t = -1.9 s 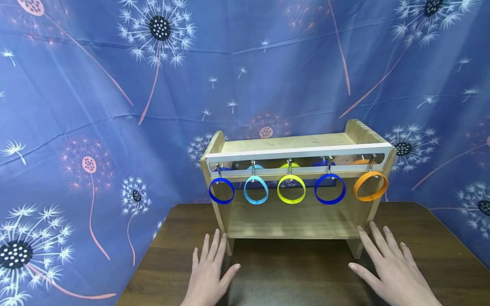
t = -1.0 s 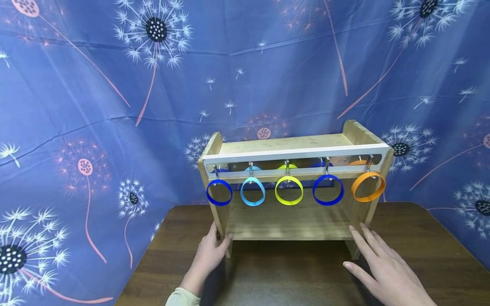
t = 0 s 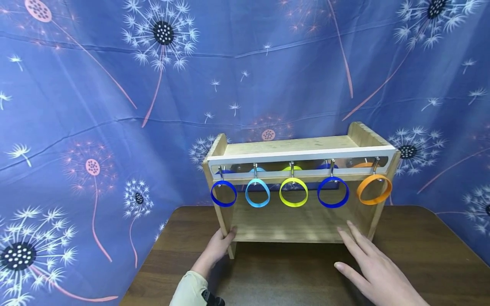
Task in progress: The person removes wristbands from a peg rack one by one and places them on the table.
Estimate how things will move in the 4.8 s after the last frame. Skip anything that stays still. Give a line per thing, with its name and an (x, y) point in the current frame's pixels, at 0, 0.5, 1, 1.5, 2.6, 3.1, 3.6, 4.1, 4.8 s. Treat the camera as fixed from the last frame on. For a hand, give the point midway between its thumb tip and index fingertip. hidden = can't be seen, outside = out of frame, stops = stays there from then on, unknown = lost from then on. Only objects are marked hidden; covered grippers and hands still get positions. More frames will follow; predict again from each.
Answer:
right hand: (343, 249) (331, 242) (321, 237) (304, 233) (255, 216) (243, 210) (238, 204) (234, 205) (235, 203)

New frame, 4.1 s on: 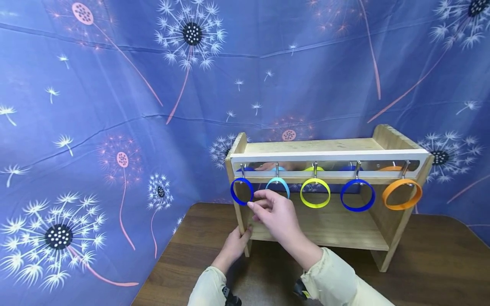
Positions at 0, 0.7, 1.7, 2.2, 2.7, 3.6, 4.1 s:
dark blue wristband: (242, 191) (242, 191) (244, 195) (251, 202) (257, 216) (265, 243) (264, 259)
right hand: (254, 202) (255, 201) (260, 198) (268, 206) (274, 220) (281, 247) (279, 261)

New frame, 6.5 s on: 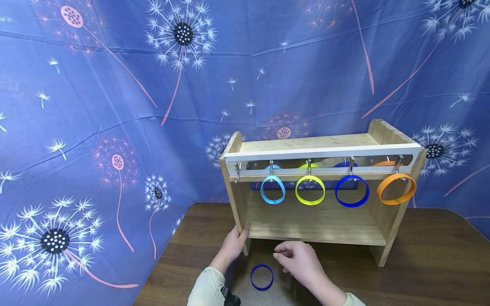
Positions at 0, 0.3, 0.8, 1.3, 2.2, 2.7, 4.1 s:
right hand: (278, 257) (280, 246) (283, 233) (287, 217) (284, 203) (286, 203) (290, 202)

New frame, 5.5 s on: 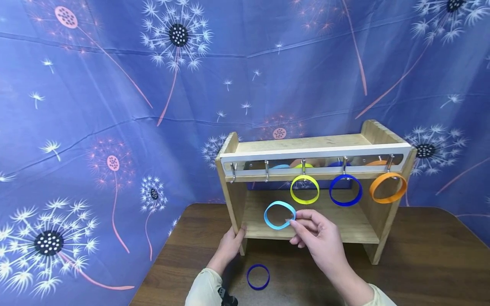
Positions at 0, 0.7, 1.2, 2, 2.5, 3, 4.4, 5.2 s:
light blue wristband: (279, 215) (283, 226) (284, 235) (287, 247) (284, 256) (281, 266) (280, 278) (280, 279)
right hand: (297, 222) (301, 233) (302, 241) (304, 252) (300, 260) (297, 269) (295, 280) (298, 280)

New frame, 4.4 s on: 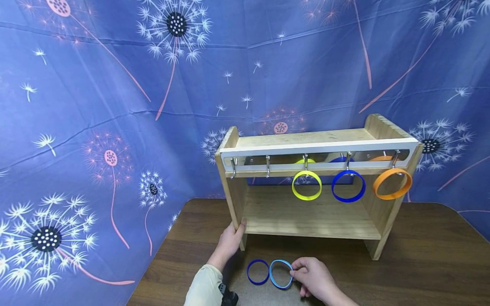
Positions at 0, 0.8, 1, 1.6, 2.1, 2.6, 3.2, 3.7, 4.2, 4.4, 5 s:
right hand: (296, 276) (299, 276) (301, 274) (308, 258) (312, 246) (317, 230) (324, 217) (325, 207) (324, 199) stops

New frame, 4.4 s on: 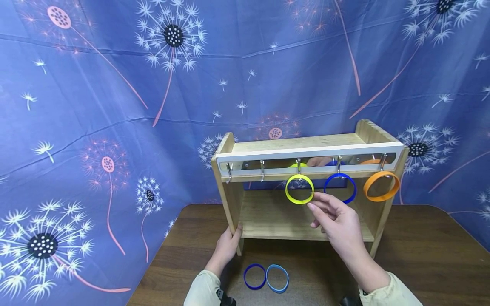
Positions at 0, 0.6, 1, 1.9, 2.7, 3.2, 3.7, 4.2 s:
yellow wristband: (299, 189) (298, 190) (299, 190) (301, 190) (302, 196) (303, 203) (304, 214) (306, 221)
right hand: (316, 201) (314, 201) (317, 199) (321, 198) (323, 200) (325, 207) (325, 218) (327, 226)

